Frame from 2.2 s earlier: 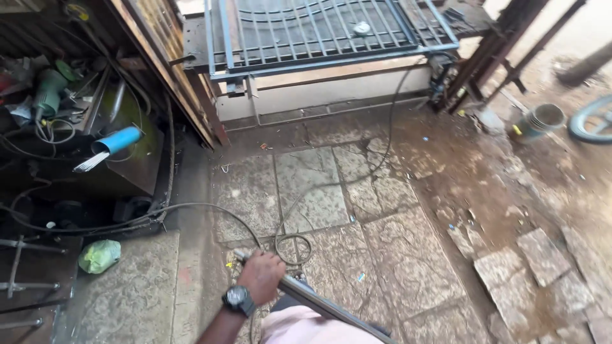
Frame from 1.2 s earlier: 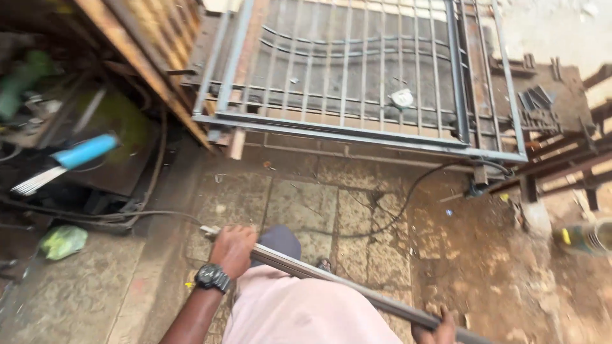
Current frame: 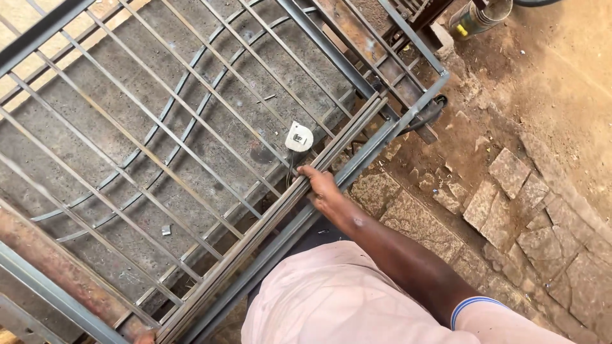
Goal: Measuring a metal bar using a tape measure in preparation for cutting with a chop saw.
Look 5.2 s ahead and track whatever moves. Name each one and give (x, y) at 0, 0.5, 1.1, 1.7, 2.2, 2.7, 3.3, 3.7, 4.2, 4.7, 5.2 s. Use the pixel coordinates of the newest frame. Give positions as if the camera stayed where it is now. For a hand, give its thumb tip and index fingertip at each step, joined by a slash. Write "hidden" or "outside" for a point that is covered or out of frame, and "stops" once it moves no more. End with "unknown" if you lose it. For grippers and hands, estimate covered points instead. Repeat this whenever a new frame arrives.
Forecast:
bundle of thin steel bars: (273, 218) (273, 214) (275, 208) (282, 195) (277, 192) (269, 193) (265, 208) stops
green and white tape measure: (299, 138) (299, 138) (290, 133) (337, 153) (331, 154) hidden hidden hidden hidden hidden hidden
thin square steel bar: hidden hidden hidden hidden hidden (274, 163) (223, 178) (219, 179) (219, 179) (219, 179) (212, 183)
thin square steel bar: hidden hidden hidden hidden hidden hidden hidden (255, 198) (234, 179) (194, 155) (188, 155)
right hand: (302, 169)/(300, 170) (307, 179)/(314, 183) (288, 157)/(284, 128) (323, 161)/(327, 154) (322, 162)/(312, 144) (300, 144)/(302, 138) (275, 141)/(276, 135) (303, 154)/(303, 146) (284, 132)/(284, 126) (255, 106)/(256, 97) (302, 117)/(296, 110)

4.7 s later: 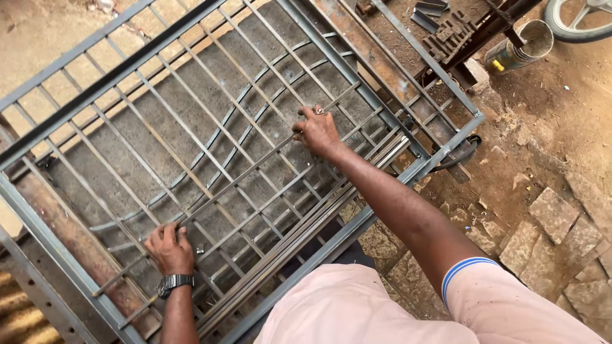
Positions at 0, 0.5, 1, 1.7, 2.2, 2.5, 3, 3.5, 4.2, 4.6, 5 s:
bundle of thin steel bars: (298, 237) (298, 237) (298, 237) (298, 237) (298, 237) (286, 249) (281, 255) (281, 261) (281, 261) (287, 256) (290, 248)
green and white tape measure: hidden hidden hidden (321, 89) (331, 132) (344, 178) (349, 174) (339, 138) (313, 129) hidden hidden
thin square steel bar: (234, 182) (229, 182) (242, 172) (221, 172) (220, 179) stops
thin square steel bar: hidden hidden hidden hidden hidden (269, 258) (270, 255) (243, 218) (233, 197) (238, 196) (238, 196)
left hand: (184, 230)/(178, 226) (190, 275)/(180, 270) (166, 274)/(150, 262) (143, 247)/(143, 240) (179, 290)/(161, 284) (205, 323)/(201, 321) (207, 311)/(206, 308) (185, 283)/(177, 284) (177, 251)/(169, 253) (231, 296)/(224, 298) (227, 299)/(221, 299)
right hand: (293, 141)/(295, 133) (336, 153)/(331, 146) (324, 123)/(323, 112) (314, 100)/(316, 90) (324, 144)/(318, 133) (345, 188)/(342, 177) (349, 194)/(348, 176) (324, 157)/(328, 149) (307, 143)/(307, 131) (351, 191)/(354, 188) (348, 193)/(346, 186)

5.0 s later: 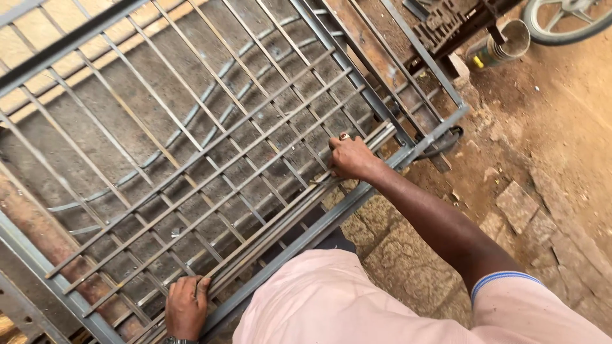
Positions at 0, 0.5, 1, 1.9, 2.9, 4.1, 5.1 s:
bundle of thin steel bars: (273, 229) (274, 237) (274, 237) (274, 237) (274, 237) (272, 241) (256, 259)
green and white tape measure: hidden hidden (274, 75) (306, 92) (338, 120) (354, 158) (328, 89)
thin square steel bar: (199, 156) (199, 156) (199, 156) (208, 150) (203, 143) stops
thin square steel bar: (263, 227) (174, 155) (184, 135) (182, 125) stops
thin square steel bar: hidden hidden hidden hidden hidden (270, 239) (197, 166)
left hand: (206, 279)/(200, 279) (133, 197)/(125, 194) (133, 179)/(129, 174) (147, 199)/(132, 191) (158, 286)/(141, 281) (213, 286)/(202, 287) (155, 215)/(137, 209)
right hand: (334, 175)/(332, 168) (266, 85)/(267, 83) (265, 81)/(267, 75) (293, 99)/(290, 87) (327, 136)/(332, 127) (348, 175)/(351, 156) (320, 110)/(325, 95)

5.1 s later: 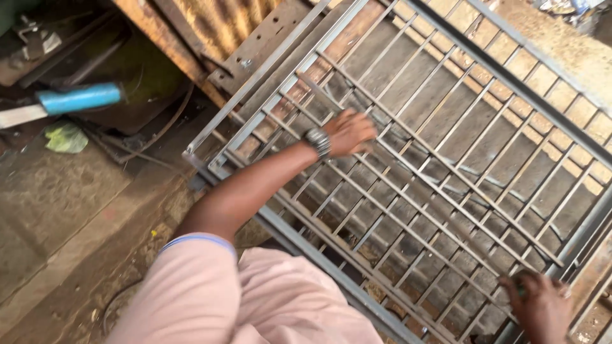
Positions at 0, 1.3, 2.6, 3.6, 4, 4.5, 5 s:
green and white tape measure: (523, 290) (548, 182) hidden hidden hidden outside outside
thin square steel bar: (426, 183) (488, 127) (501, 136) (501, 136) (501, 136) (501, 136) hidden
thin square steel bar: hidden hidden (359, 257) (385, 243) (378, 236) (381, 239) (373, 266)
left hand: (368, 153)/(370, 137) (409, 74)/(411, 65) (302, 209)/(296, 203) (311, 189)/(303, 182) (316, 187)/(309, 181) (340, 229)/(346, 214) (350, 283)/(359, 269)
right hand: (497, 284)/(512, 285) (527, 178)/(541, 179) (420, 315)/(421, 310) (440, 291)/(444, 294) (447, 283)/(461, 281) outside outside

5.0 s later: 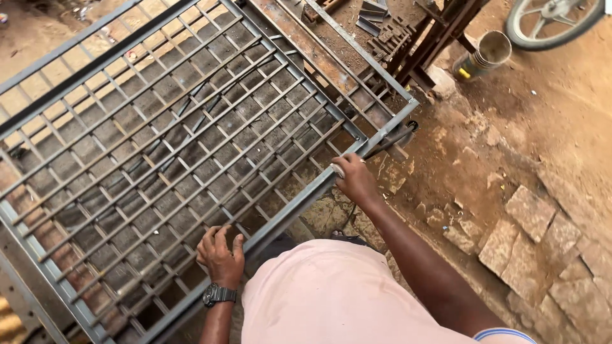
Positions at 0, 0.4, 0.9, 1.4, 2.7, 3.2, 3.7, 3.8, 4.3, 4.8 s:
green and white tape measure: (338, 170) (379, 204) (456, 197) (516, 44) (453, 14) (462, 17) (468, 34) (472, 46) (467, 151) (439, 202)
left hand: (242, 237)/(230, 227) (279, 270)/(267, 260) (296, 332)/(294, 328) (294, 277)/(294, 278) unknown
right hand: (335, 178)/(336, 159) (378, 210)/(374, 196) (449, 203)/(445, 192) (504, 54)/(505, 45) (453, 19)/(449, 11) (459, 20)/(452, 18) (466, 41)/(461, 35) (467, 52)/(466, 45) (458, 153)/(458, 145) (428, 205)/(433, 199)

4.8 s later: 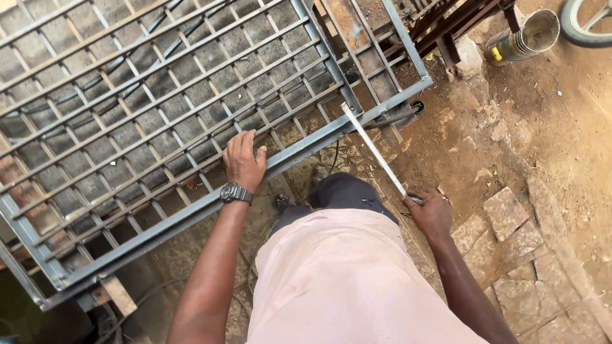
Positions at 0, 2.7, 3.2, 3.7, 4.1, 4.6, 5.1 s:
green and white tape measure: (414, 199) (311, 24) (309, 24) (303, 14) outside (382, 144) (378, 141)
thin square steel bar: (201, 167) (201, 180) (197, 182) (199, 182) (203, 177) stops
left hand: (264, 150)/(254, 132) (253, 138)/(252, 129) (252, 139)/(251, 130) (252, 140)/(252, 131) (255, 137)/(251, 127) (254, 112)/(247, 96) (257, 106)/(259, 95)
right hand: (401, 199)/(409, 193) (305, 15)/(309, 3) (303, 20)/(314, 9) (325, 10)/(318, 16) outside (373, 143)/(377, 138) (367, 140)/(374, 135)

